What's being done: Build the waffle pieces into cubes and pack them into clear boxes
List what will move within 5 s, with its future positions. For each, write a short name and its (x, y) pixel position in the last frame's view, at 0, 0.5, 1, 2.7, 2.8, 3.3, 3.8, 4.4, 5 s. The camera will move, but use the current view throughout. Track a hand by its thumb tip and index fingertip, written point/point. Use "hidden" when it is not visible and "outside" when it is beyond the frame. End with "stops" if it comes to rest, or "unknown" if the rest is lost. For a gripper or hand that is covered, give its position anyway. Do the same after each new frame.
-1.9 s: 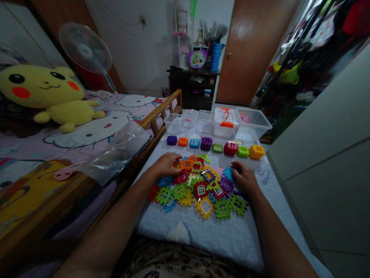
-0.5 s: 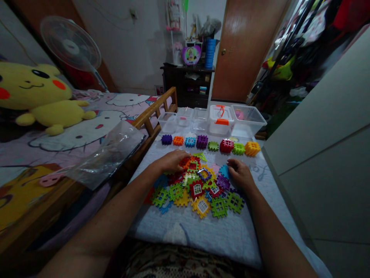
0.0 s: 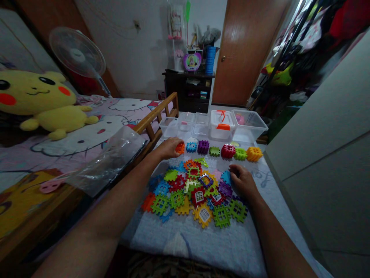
left hand: (179, 154)/(183, 146) (181, 150)/(183, 143) (179, 151)/(184, 141) (166, 149)/(173, 139) (166, 149)/(173, 138) (168, 152)/(173, 138) (184, 196)/(193, 182) (187, 189)/(196, 178) (180, 176)/(185, 175)

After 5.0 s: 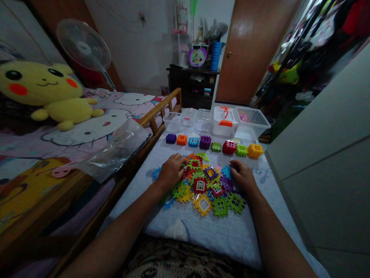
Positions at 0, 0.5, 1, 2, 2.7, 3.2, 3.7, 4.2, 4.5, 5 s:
solid lime green waffle piece: (175, 165) (175, 165) (175, 165) (175, 165) (184, 170) (184, 169) (198, 172) (199, 176) (203, 171) (203, 168)
left hand: (181, 168)/(187, 167) (169, 170)/(173, 162) (169, 170)/(176, 167) (173, 167)/(179, 155) (185, 177)/(186, 166) (184, 176)/(186, 162) (197, 182)/(205, 159) (199, 185)/(208, 161) (202, 176)/(201, 153) (202, 168)/(201, 164)
right hand: (232, 169)/(229, 163) (232, 169)/(229, 163) (232, 169)/(229, 163) (232, 168)/(229, 163) (232, 169)/(229, 163) (232, 168)/(228, 163) (208, 178)/(206, 161) (200, 186)/(200, 171) (205, 180)/(203, 166) (204, 177)/(202, 162)

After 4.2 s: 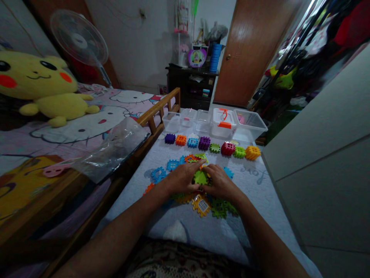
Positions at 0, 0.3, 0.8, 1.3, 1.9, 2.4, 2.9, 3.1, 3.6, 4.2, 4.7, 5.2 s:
solid lime green waffle piece: (200, 178) (204, 172) (205, 170) (208, 169) (245, 148) (241, 148) stops
left hand: (199, 186)/(208, 162) (202, 177)/(202, 154) (202, 169)/(201, 165) (199, 166)/(197, 163) (169, 160)/(167, 157) (169, 161)/(168, 158) stops
right hand: (200, 187)/(199, 172) (204, 181)/(203, 167) (204, 178)/(203, 163) (208, 177)/(206, 164) (244, 154)/(243, 144) (243, 154)/(240, 146) (246, 153)/(245, 142) (241, 168)/(238, 161) (225, 177)/(227, 169) (223, 175)/(228, 169) (226, 171)/(230, 165) (227, 172)/(230, 166)

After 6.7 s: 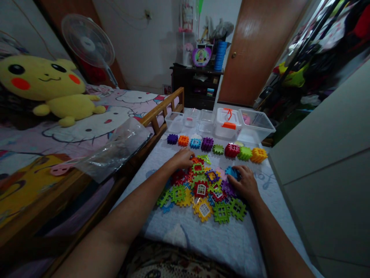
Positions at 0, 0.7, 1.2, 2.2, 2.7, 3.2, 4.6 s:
orange waffle piece: (193, 159) (194, 160) (194, 160) (194, 161) (191, 158) (182, 163) (184, 138)
left hand: (190, 163)/(194, 160) (193, 164)/(196, 160) (192, 163)/(196, 160) (194, 164)/(198, 160) (189, 161)/(194, 160) (176, 165)/(182, 160) (179, 141)/(184, 137)

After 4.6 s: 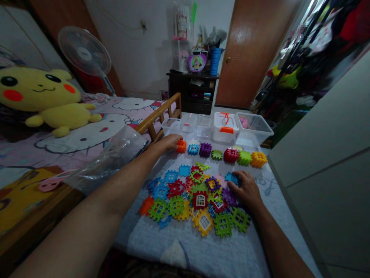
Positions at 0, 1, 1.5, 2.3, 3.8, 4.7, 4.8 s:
red waffle piece with white window: (200, 200) (200, 200) (200, 200) (200, 201) (227, 179) (226, 179) (230, 179)
red waffle piece with arched opening: hidden hidden hidden hidden (176, 186) (180, 175) (180, 175)
left hand: (177, 148)/(181, 143) (176, 176)/(178, 168) (182, 178)/(183, 169) (172, 172)/(174, 166) (175, 189)/(179, 189) (170, 169)/(172, 165) (169, 168)/(169, 164)
right hand: (229, 181)/(231, 174) (229, 181)/(231, 174) (230, 181)/(230, 174) (198, 208)/(197, 194) (226, 184)/(227, 174) (219, 180)/(217, 174) (209, 179)/(209, 173)

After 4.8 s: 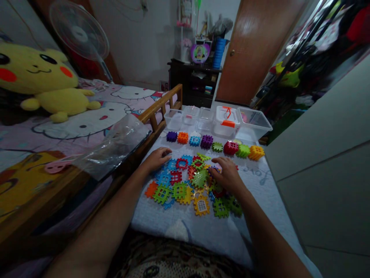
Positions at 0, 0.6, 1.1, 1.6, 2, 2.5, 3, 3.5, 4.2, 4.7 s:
green lattice waffle piece: (199, 178) (199, 178) (200, 178) (200, 181) (200, 180) (199, 180) (198, 180) (198, 179) (201, 177) (219, 144)
right hand: (210, 168)/(210, 163) (201, 167)/(205, 161) (206, 186)/(204, 173) (198, 191)/(202, 175) (198, 187)/(202, 175) (196, 190)/(200, 173) (196, 189)/(198, 175) (197, 188)/(199, 176) (200, 181)/(203, 171) (220, 149)/(220, 140)

